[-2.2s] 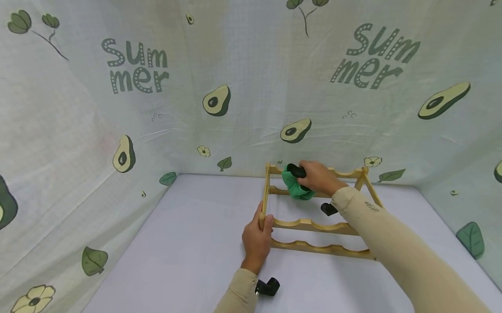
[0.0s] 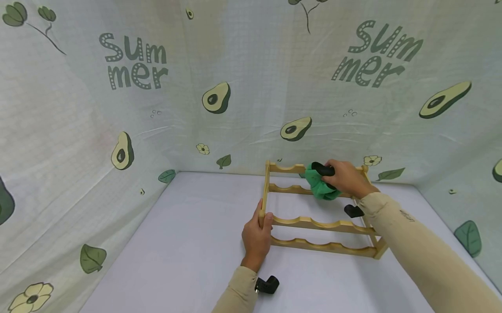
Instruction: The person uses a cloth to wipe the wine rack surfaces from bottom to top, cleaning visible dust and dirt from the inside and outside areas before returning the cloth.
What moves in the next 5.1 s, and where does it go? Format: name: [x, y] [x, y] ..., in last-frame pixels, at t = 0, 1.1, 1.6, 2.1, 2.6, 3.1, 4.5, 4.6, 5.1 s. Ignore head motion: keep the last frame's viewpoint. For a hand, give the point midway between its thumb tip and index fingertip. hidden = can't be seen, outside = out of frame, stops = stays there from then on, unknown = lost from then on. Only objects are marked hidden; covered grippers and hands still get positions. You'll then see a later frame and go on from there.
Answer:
green cloth with black grip: [322, 182] [331, 182] [338, 182] [344, 183] [347, 184] [351, 184] [352, 186] [352, 185] [336, 183]
right hand: [327, 175] [337, 173] [345, 173] [352, 174] [355, 174] [360, 175] [365, 178] [363, 178] [348, 173]

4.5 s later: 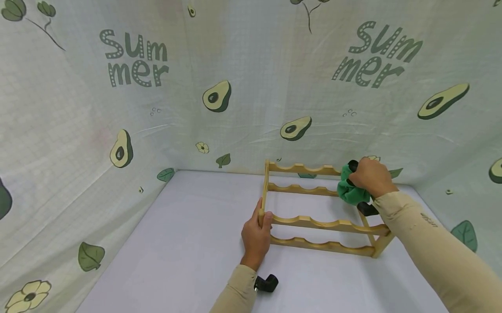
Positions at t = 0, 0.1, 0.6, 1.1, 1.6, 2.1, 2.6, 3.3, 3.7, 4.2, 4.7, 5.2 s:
green cloth with black grip: [351, 185] [351, 185] [335, 182] [328, 181] [311, 178] [297, 176] [288, 177] [280, 178] [279, 180] [289, 175] [304, 171] [326, 163]
right hand: [364, 178] [363, 178] [348, 173] [339, 170] [321, 166] [306, 164] [293, 166] [284, 168] [281, 170] [293, 166] [308, 160] [336, 152]

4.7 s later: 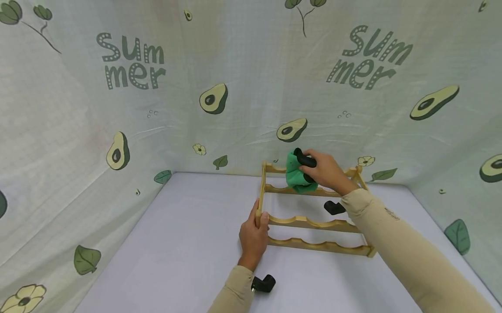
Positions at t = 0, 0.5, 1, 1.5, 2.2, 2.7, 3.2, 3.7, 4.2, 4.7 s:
green cloth with black grip: [300, 172] [322, 164] [349, 164] [368, 172] [388, 186] [405, 192] [412, 199] [411, 204] [402, 210] [399, 212]
left hand: [263, 208] [263, 208] [262, 205] [260, 202] [253, 196] [261, 195] [286, 199] [323, 205] [362, 216] [373, 233]
right hand: [304, 161] [331, 153] [361, 154] [382, 166] [407, 180] [425, 188] [434, 195] [431, 199] [422, 205] [419, 206]

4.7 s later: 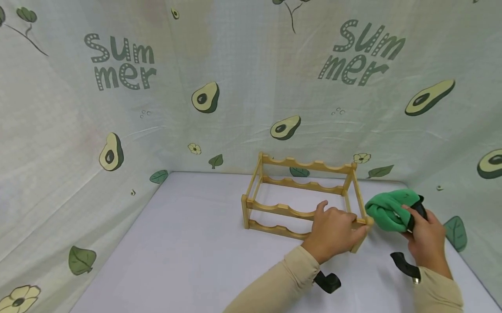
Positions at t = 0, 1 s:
left hand: [365, 232] [377, 237]

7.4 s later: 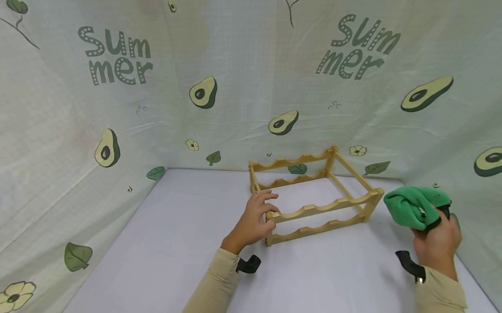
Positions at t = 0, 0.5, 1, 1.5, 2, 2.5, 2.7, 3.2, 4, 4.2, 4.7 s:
green cloth with black grip: hidden hidden hidden [377, 196] [354, 199] [331, 205] [320, 211] [284, 228] [263, 231] [262, 230] [258, 226]
wooden wine rack: [311, 194] [304, 191] [302, 190] [301, 190] [302, 190] [302, 188] [301, 187] stops
left hand: [278, 220] [263, 206] [262, 205] [260, 204] [259, 203] [257, 198] [257, 196] [255, 195] stops

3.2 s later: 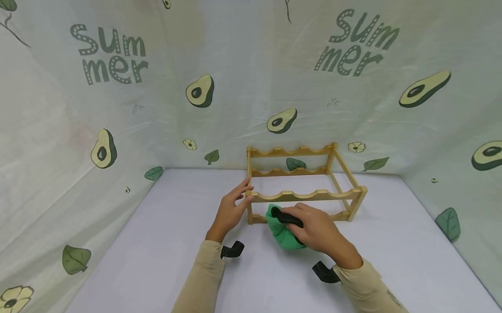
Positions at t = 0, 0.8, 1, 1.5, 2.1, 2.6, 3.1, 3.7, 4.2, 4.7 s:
green cloth with black grip: [285, 227] [264, 229] [263, 229] [258, 224] [270, 225] [282, 227] [295, 229] [315, 228] [328, 228] [342, 228]
right hand: [286, 221] [263, 226] [264, 223] [262, 219] [276, 216] [290, 219] [303, 221] [322, 220] [337, 220] [353, 221]

